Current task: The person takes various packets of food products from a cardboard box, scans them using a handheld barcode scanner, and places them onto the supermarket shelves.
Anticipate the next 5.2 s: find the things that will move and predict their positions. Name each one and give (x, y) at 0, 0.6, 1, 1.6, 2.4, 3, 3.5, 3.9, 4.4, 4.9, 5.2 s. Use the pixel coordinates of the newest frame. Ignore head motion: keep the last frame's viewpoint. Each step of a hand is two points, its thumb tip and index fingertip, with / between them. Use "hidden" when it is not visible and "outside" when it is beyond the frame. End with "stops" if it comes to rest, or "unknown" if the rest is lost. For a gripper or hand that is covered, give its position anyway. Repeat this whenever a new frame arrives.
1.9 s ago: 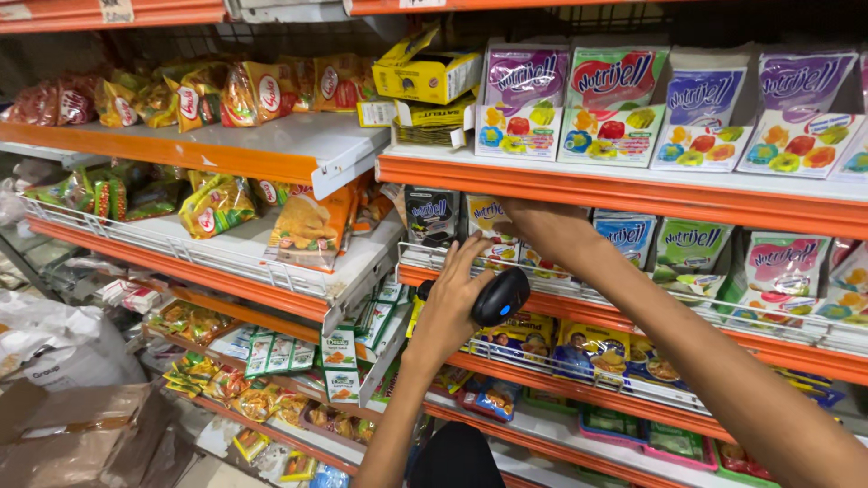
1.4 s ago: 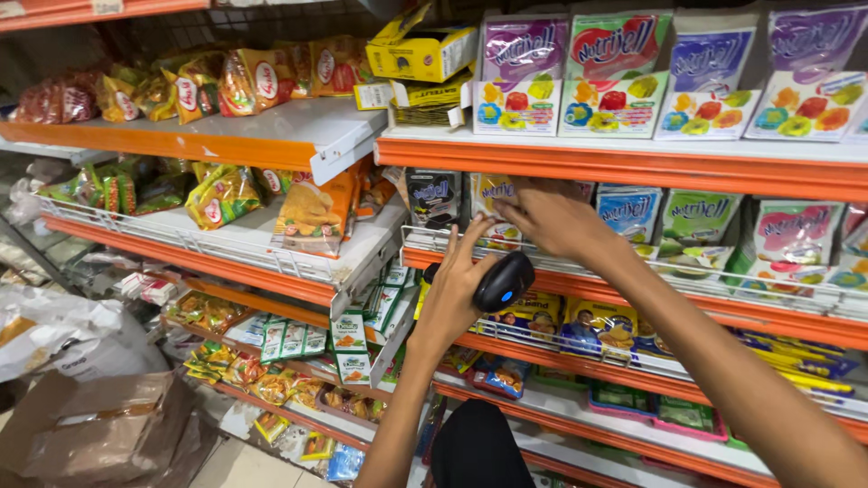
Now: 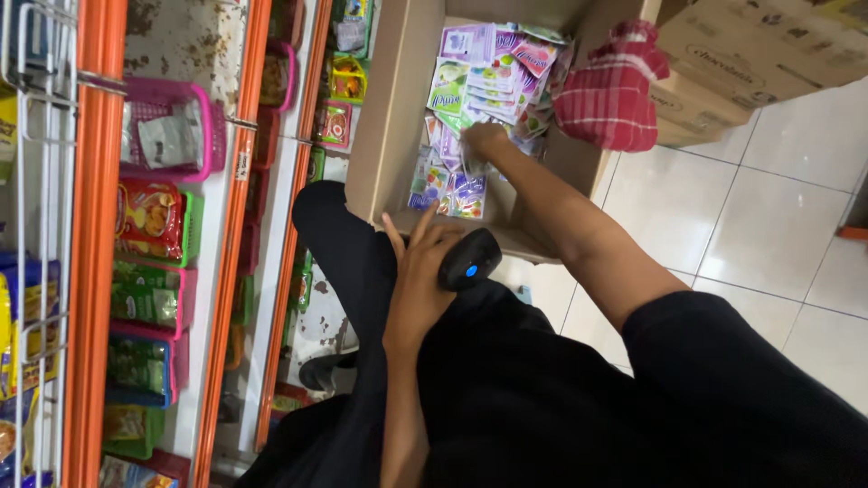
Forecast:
black handheld barcode scanner: (469, 259) (364, 286) (292, 454) (322, 434) (331, 438) outside outside outside outside outside outside
green coconut Nutrijell packet: (473, 146) (440, 225) (372, 339) (270, 456) (354, 322) (364, 376) (216, 424) outside outside outside outside
left hand: (463, 279)/(471, 239) (425, 271)/(398, 267) (331, 398)/(310, 410) (286, 450)/(278, 452) (334, 435)/(303, 424) (320, 466)/(300, 472) outside outside outside outside outside
right hand: (473, 152)/(469, 138) (452, 254)/(443, 236) (417, 325)/(417, 287) (399, 317)/(373, 282) (337, 326)/(347, 331) (330, 363)/(313, 353) (224, 423)/(223, 428) outside unknown

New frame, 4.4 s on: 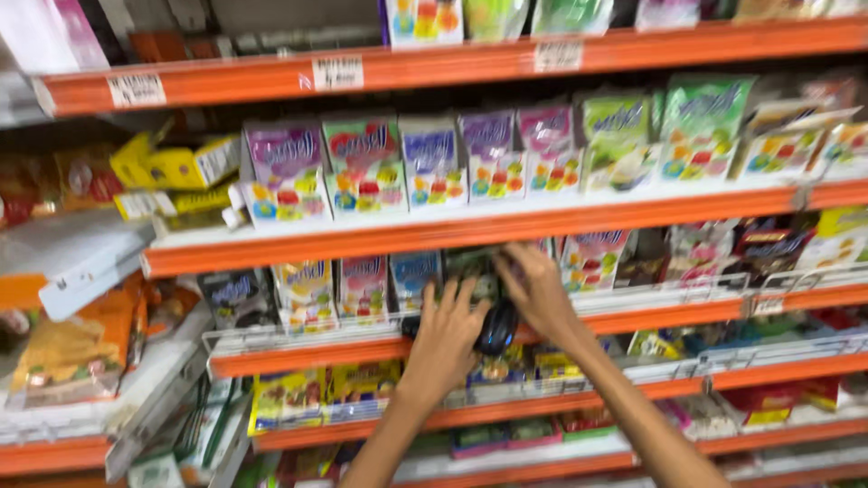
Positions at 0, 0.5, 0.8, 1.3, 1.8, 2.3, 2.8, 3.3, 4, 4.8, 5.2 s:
black handheld barcode scanner: (496, 327) (494, 335) (490, 338) outside outside outside outside outside outside outside outside
green coconut Nutrijell packet: (473, 271) (465, 272) (461, 267) (505, 274) stops
left hand: (467, 350)/(482, 301) (472, 359)/(482, 311) (459, 355)/(480, 312) (582, 478)/(597, 454) outside outside outside outside outside outside outside
right hand: (496, 262)/(496, 247) (480, 267)/(486, 249) (481, 279)/(481, 248) (719, 471)/(722, 457) outside outside outside outside outside outside outside

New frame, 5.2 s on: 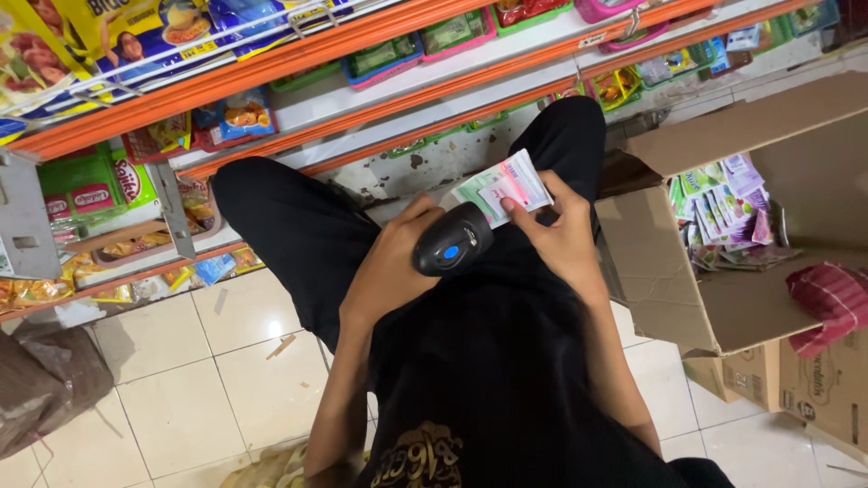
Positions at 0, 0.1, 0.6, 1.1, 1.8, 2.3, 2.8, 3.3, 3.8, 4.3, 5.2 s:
black handheld barcode scanner: (452, 240) (449, 240) (434, 245) (275, 103) (345, 211) (388, 163) outside outside outside outside outside
pink lychee Nutrijell packet: (502, 188) (502, 189) (491, 211) (385, 114) (582, 164) (445, 129) hidden outside outside outside outside
left hand: (451, 253)/(450, 232) (450, 253)/(452, 229) (449, 243)/(424, 194) (353, 109)/(320, 88) (386, 213)/(379, 210) (451, 169)/(435, 148) outside outside outside outside outside
right hand: (504, 203)/(512, 188) (505, 202)/(514, 189) (489, 243)/(479, 211) (436, 151)/(440, 159) (529, 175)/(521, 191) (489, 170)/(484, 165) unknown

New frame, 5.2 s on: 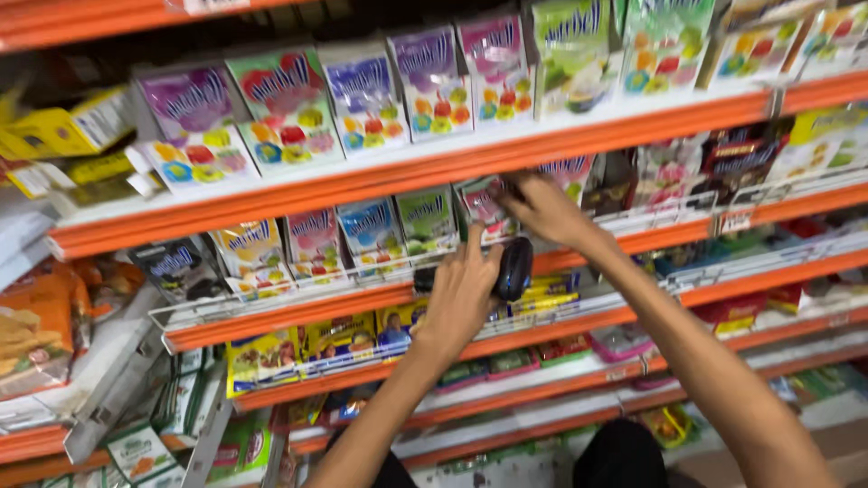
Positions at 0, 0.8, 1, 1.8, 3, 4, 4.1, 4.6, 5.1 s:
black handheld barcode scanner: (511, 270) outside outside outside outside outside outside outside (550, 487)
red and green Nutrijell packet: hidden hidden hidden hidden outside outside outside (603, 461) (624, 474)
left hand: (491, 298)/(499, 248) outside outside outside outside outside/(526, 484) outside/(528, 473) outside (559, 465)/(562, 442)
right hand: (497, 198)/(505, 185) outside outside outside outside/(658, 487) outside/(578, 486) outside/(580, 481) (608, 461)/(615, 453) (674, 466)/(617, 441)

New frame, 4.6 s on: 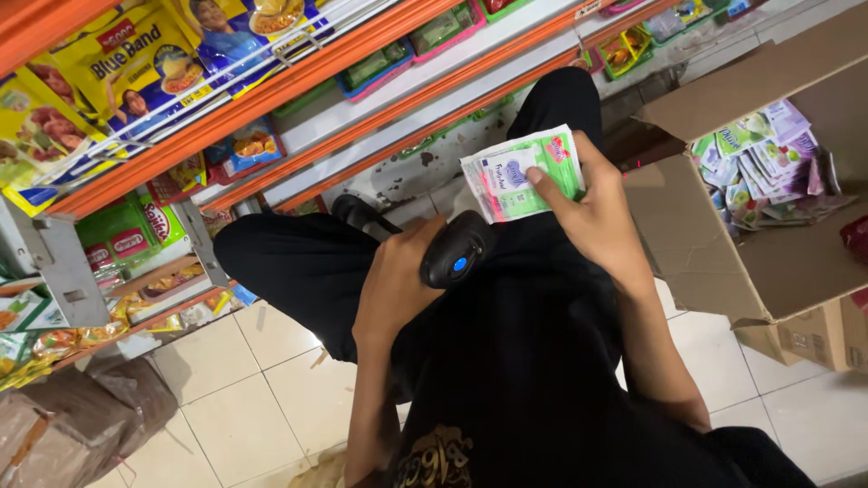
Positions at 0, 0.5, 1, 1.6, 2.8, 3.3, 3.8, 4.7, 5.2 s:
red and green Nutrijell packet: (523, 174) (539, 216) hidden hidden hidden hidden hidden hidden hidden
left hand: (457, 257)/(449, 228) (455, 225)/(456, 200) unknown
right hand: (530, 173)/(540, 161) (607, 194)/(539, 160) unknown

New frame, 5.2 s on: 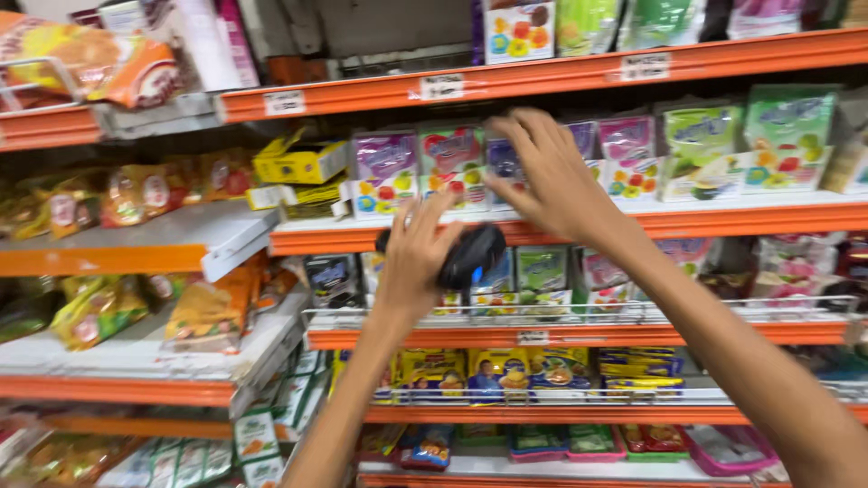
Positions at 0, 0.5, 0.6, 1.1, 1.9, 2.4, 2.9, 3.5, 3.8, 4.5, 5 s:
black handheld barcode scanner: (469, 258) outside outside outside outside outside outside (487, 486) outside outside outside
left hand: (460, 260)/(465, 232) outside outside outside outside outside outside outside outside/(607, 470) outside outside
right hand: (489, 183)/(500, 130) outside outside outside outside outside outside outside outside outside outside

